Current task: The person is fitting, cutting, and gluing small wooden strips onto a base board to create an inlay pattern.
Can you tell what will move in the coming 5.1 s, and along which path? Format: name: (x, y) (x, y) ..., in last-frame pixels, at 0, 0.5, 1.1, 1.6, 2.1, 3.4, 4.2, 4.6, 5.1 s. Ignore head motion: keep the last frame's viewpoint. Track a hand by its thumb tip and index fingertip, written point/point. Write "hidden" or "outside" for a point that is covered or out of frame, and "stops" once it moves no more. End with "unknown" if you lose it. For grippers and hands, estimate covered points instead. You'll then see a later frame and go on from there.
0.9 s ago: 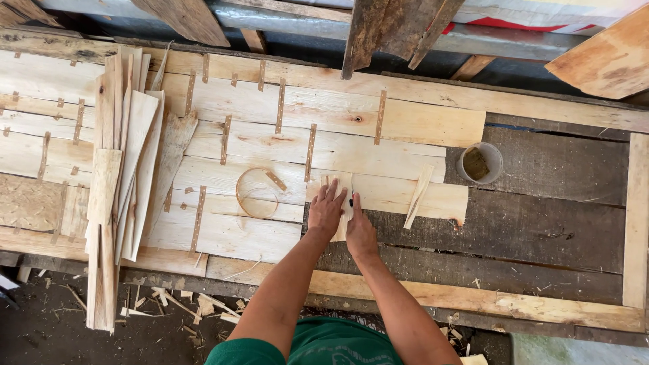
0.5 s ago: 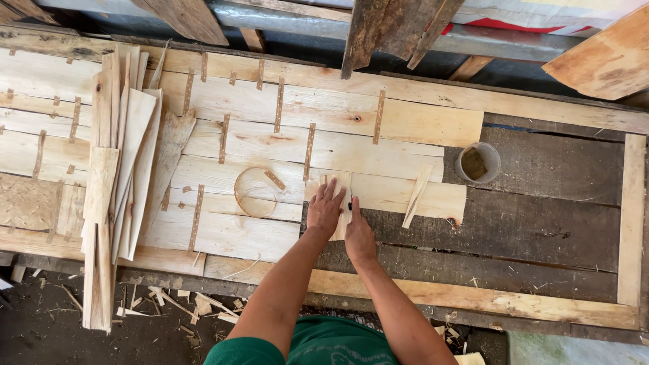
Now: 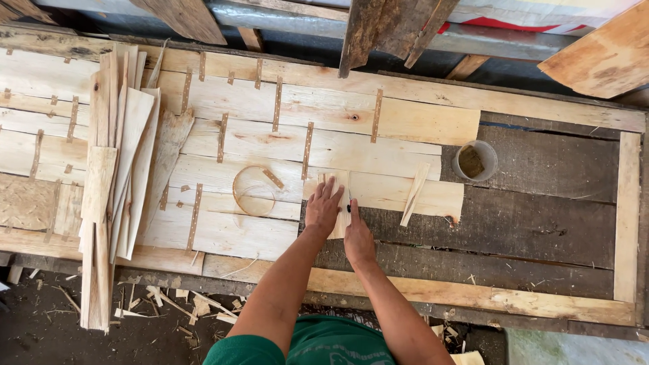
red utility knife: (350, 208) (351, 218) (355, 228) (356, 233) (357, 238) (348, 192) (347, 211) (349, 224) (354, 239)
right hand: (349, 227)/(357, 199) (351, 234)/(358, 209) (351, 239)/(360, 213) (354, 246)/(363, 219) (356, 250)/(363, 222) (353, 205)/(360, 179) (351, 224)/(358, 197) (350, 237)/(359, 210) (352, 248)/(360, 221)

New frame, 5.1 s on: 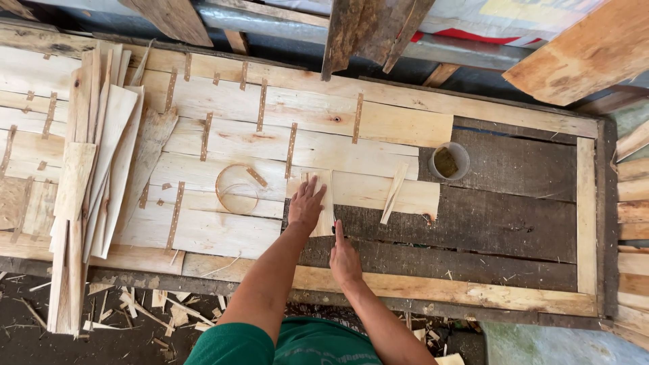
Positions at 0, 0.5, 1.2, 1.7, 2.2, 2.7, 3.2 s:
red utility knife: (335, 229) (356, 233) (382, 243) stops
small rectangular wood veneer piece: (323, 204) (322, 203) (319, 203) (323, 209) (326, 220) (325, 221) (317, 200)
thin wood veneer strips: (393, 193) (393, 193) (393, 193) (393, 193) (393, 193) (397, 192) (379, 201)
left hand: (321, 208)/(324, 185) (323, 211)/(319, 184) (315, 215)/(296, 195) (311, 208)/(315, 213) (314, 212)/(316, 222) (312, 217)/(314, 223) (301, 196)/(305, 194)
right hand: (335, 246)/(342, 218) (352, 238)/(358, 223) (334, 208)/(340, 197) (339, 198)/(335, 201) (348, 198)/(342, 196) (390, 197)/(396, 201) (383, 208)/(383, 205)

